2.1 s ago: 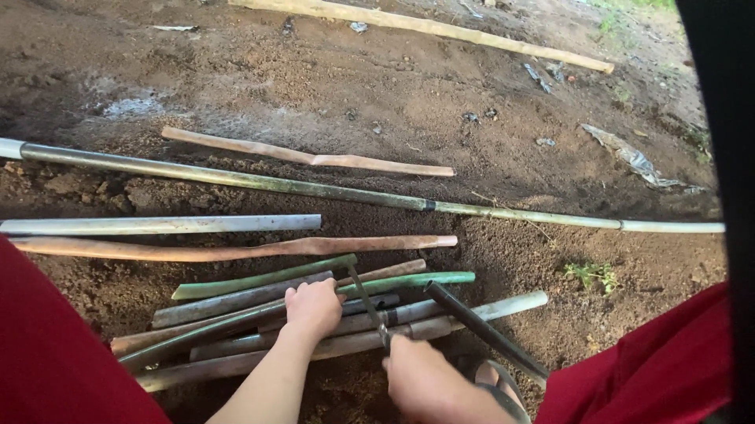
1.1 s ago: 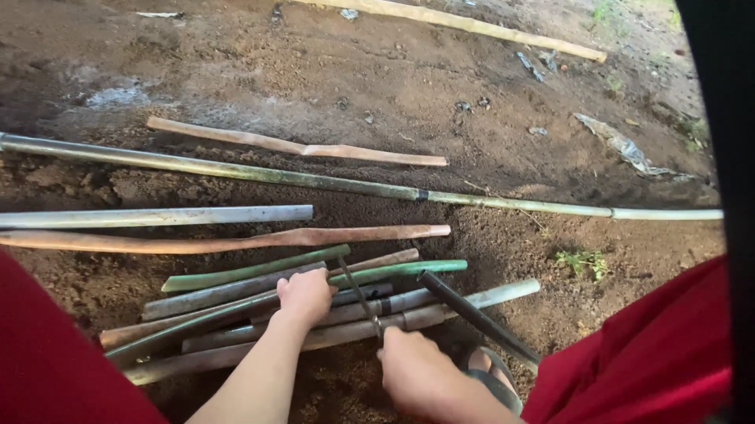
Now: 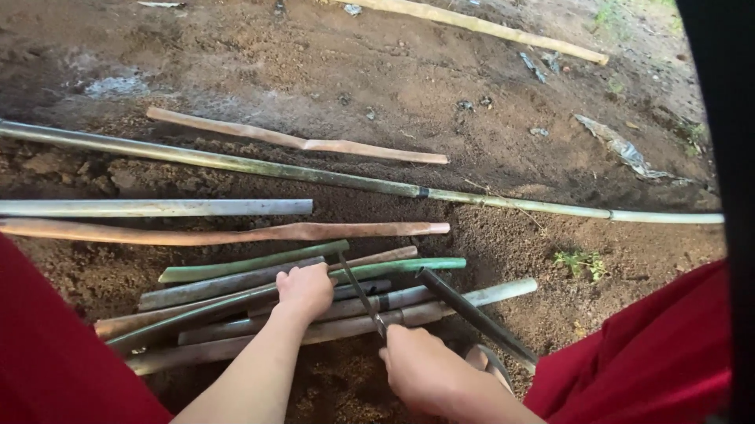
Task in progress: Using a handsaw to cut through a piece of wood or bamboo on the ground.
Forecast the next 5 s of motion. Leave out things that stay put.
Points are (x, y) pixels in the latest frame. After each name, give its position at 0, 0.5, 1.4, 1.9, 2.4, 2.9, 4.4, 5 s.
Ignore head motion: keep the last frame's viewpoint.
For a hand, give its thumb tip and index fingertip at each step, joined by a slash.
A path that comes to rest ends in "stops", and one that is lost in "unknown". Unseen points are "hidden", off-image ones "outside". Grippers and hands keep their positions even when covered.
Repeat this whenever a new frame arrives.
right hand: (385, 359)/(401, 372) (384, 345)/(396, 370) (383, 346)/(394, 365) (384, 363)/(397, 374) (387, 361)/(399, 372) (391, 350)/(405, 353) (401, 363)/(386, 322) (397, 343)/(379, 317)

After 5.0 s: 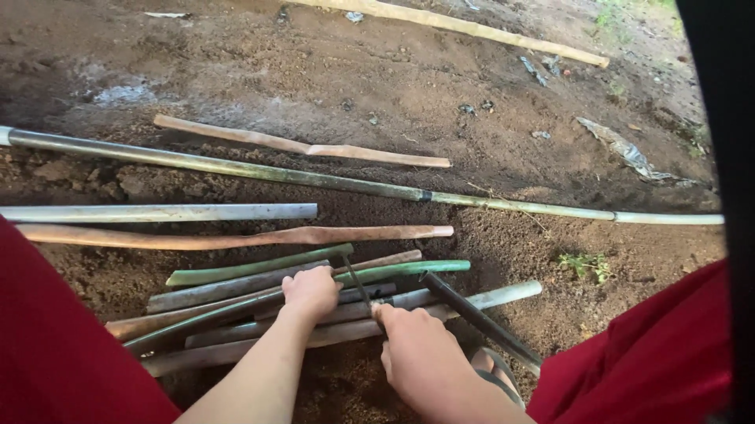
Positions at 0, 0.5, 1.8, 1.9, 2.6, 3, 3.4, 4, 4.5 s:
right hand: (397, 344)/(379, 319) (396, 351)/(377, 320) (400, 350)/(378, 332) (398, 351)/(380, 330) (404, 353)/(381, 338) (402, 355)/(377, 344) (407, 348)/(380, 340) (405, 345)/(383, 329) (416, 358)/(388, 340)

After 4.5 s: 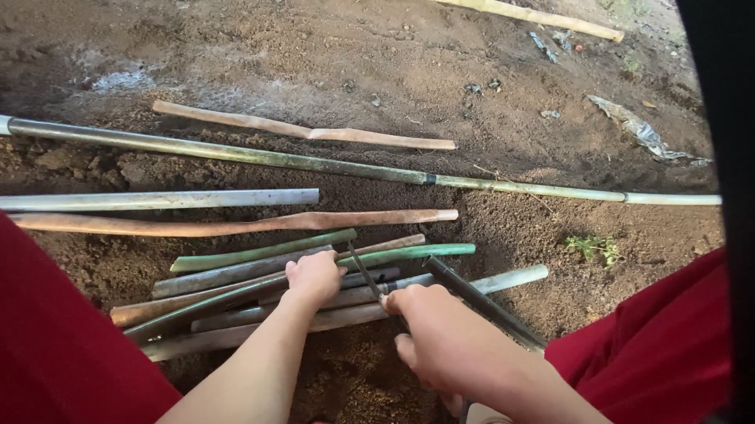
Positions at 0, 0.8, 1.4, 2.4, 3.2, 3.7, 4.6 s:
right hand: (419, 344)/(391, 326) (416, 342)/(391, 323) (396, 335)/(379, 311) (407, 349)/(384, 320) (403, 343)/(383, 331) (396, 340)/(378, 322) (416, 344)/(393, 343)

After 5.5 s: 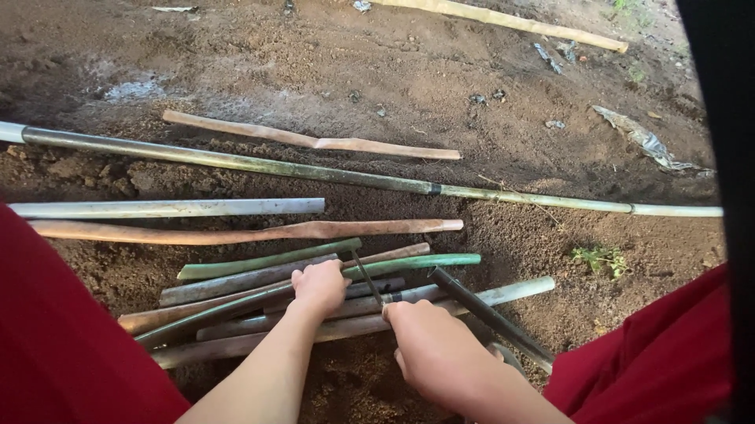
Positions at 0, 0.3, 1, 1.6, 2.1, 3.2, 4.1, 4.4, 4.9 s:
right hand: (413, 349)/(396, 338) (419, 344)/(400, 346) (419, 348)/(400, 342) (413, 356)/(397, 329) (410, 346)/(392, 324) (410, 350)/(388, 320) (416, 342)/(397, 324) (411, 347)/(403, 340) (409, 352)/(403, 346)

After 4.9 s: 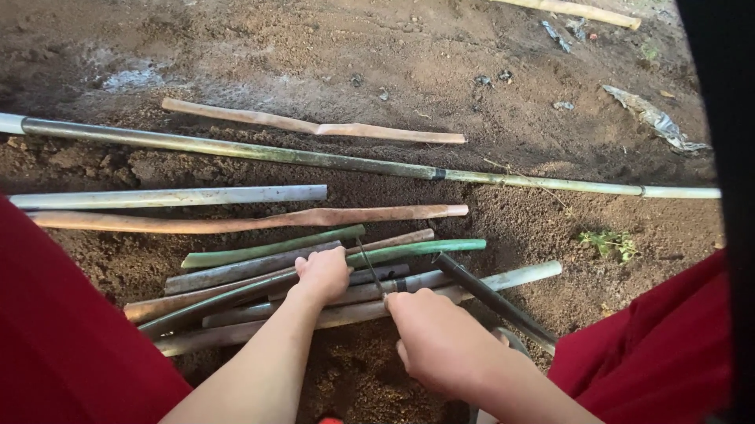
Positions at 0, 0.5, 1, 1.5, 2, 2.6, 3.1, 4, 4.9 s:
right hand: (413, 339)/(406, 333) (407, 337)/(399, 322) (419, 339)/(402, 324) (408, 338)/(394, 312) (412, 340)/(404, 324) (414, 337)/(403, 316) (415, 344)/(408, 329) (411, 337)/(401, 312) (422, 346)/(408, 320)

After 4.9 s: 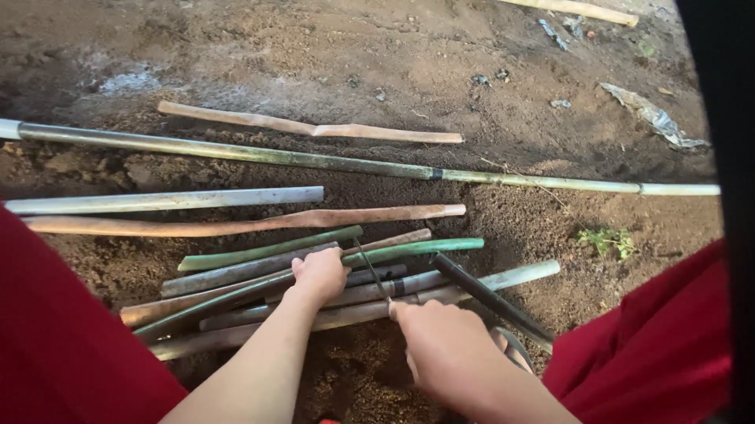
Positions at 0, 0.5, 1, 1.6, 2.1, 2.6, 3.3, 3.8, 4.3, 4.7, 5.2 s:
small handsaw: (379, 284) (389, 296) (389, 281) (388, 269) (381, 278) (375, 276) (373, 272) (372, 273) (371, 271) (376, 273) (373, 280)
long curved green bamboo pole: (285, 279) (288, 279) (289, 280) (272, 258) (279, 270) (282, 268) (284, 269) (283, 270) (285, 270) (284, 271) (278, 272)
left hand: (345, 271)/(340, 269) (345, 270)/(341, 268) (347, 271)/(342, 268) (332, 245)/(328, 236) (337, 258)/(332, 247) (339, 257)/(334, 249) stops
right hand: (420, 347)/(406, 321) (413, 348)/(420, 342) (423, 343)/(418, 291) (419, 328)/(416, 286) (421, 342)/(414, 293) (409, 331)/(402, 311) (408, 332)/(392, 293) (402, 328)/(390, 291) (397, 319)/(387, 288) (405, 317)/(395, 287) (406, 339)/(394, 301)

